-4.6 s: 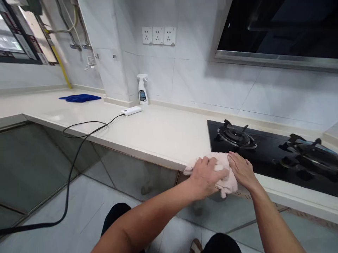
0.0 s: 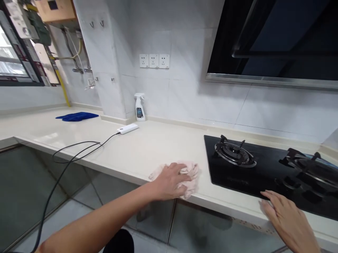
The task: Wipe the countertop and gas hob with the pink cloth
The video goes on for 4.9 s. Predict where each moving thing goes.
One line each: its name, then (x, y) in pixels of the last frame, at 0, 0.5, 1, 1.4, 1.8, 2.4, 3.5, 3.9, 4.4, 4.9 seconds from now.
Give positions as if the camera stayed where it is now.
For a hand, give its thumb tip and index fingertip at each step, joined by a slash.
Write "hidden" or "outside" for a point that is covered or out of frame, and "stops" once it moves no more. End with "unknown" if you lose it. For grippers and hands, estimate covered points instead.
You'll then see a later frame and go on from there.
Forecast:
pink cloth: (181, 179) (158, 161) (187, 194) (186, 197) (189, 230) (171, 246) outside (178, 244) (165, 243) (173, 234)
left hand: (184, 185)/(189, 177) (164, 163)/(166, 157) (191, 216)/(194, 179) (178, 201)/(180, 188) (171, 209)/(160, 198) (176, 199)/(165, 194) (205, 224)/(201, 227) (185, 202)/(181, 201) (151, 203)/(151, 205) (138, 193)/(139, 196)
right hand: (264, 204)/(260, 194) (263, 203)/(260, 194) (225, 196)/(221, 183) (196, 194)/(194, 174) (206, 201)/(201, 195) (192, 237)/(186, 226) outside outside/(181, 252) (207, 246)/(215, 242) (214, 232)/(221, 236)

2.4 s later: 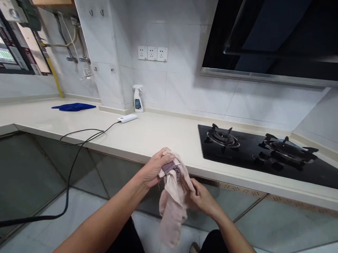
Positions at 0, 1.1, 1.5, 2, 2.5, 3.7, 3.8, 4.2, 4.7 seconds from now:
pink cloth: (173, 193) (178, 202) (178, 195) (168, 195) (174, 188) (171, 132) (171, 134) (168, 142) (169, 144)
left hand: (178, 156)/(168, 157) (198, 178)/(194, 181) (183, 159)/(180, 163) (158, 165)/(156, 169) (146, 161)/(145, 166) (153, 103)/(150, 105) (152, 109)/(150, 111) (138, 140)/(141, 138) (136, 137)/(137, 138)
right hand: (188, 193)/(183, 187) (183, 217)/(185, 211) (194, 211)/(179, 209) (199, 197)/(205, 197) (204, 184)/(209, 188) (192, 109)/(196, 110) (192, 116)/(195, 118) (193, 150)/(197, 154) (187, 143)/(189, 143)

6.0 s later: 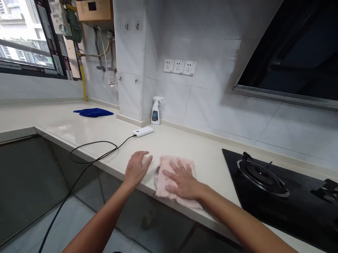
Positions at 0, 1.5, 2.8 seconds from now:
pink cloth: (176, 180) (217, 190) (162, 143)
right hand: (163, 188)/(162, 171) (209, 192)/(207, 176) (155, 140)/(159, 137)

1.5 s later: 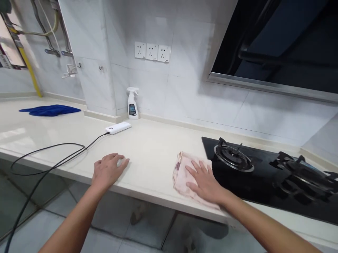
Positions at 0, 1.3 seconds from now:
pink cloth: (194, 179) (141, 140)
left hand: (127, 159)/(124, 160) (115, 157)/(114, 151)
right hand: (186, 181)/(186, 167) (131, 137)/(137, 133)

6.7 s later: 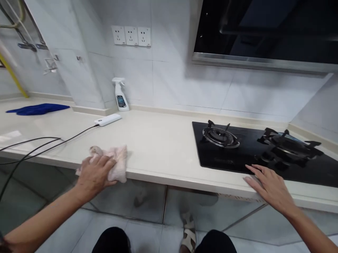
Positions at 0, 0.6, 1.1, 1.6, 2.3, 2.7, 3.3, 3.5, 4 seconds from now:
pink cloth: (107, 164) (229, 180) (202, 179) (228, 181) (304, 174) (244, 168) (229, 167) (207, 157) (198, 152)
left hand: (113, 173)/(114, 163) (241, 189)/(241, 184) (171, 153)/(170, 148) (166, 156)/(167, 151) (167, 159)/(168, 152) (165, 158)/(166, 150) (169, 158)/(167, 152) stops
right hand: (247, 179)/(245, 167) (259, 171)/(249, 163) (183, 189)/(187, 166) (222, 192)/(226, 176) (308, 163)/(305, 167) (236, 162)/(232, 158) (220, 160)/(218, 153) (198, 148)/(196, 143) (192, 149)/(190, 144)

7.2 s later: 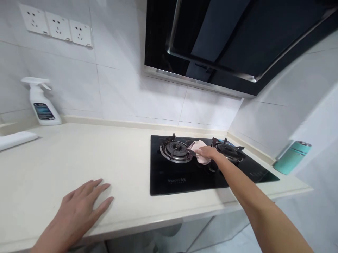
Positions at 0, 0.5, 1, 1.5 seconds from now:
pink cloth: (200, 151) (201, 158) (200, 165) (183, 184)
right hand: (196, 151)/(199, 152) (193, 159)/(197, 160) (194, 164)/(195, 168) (175, 187)/(181, 173)

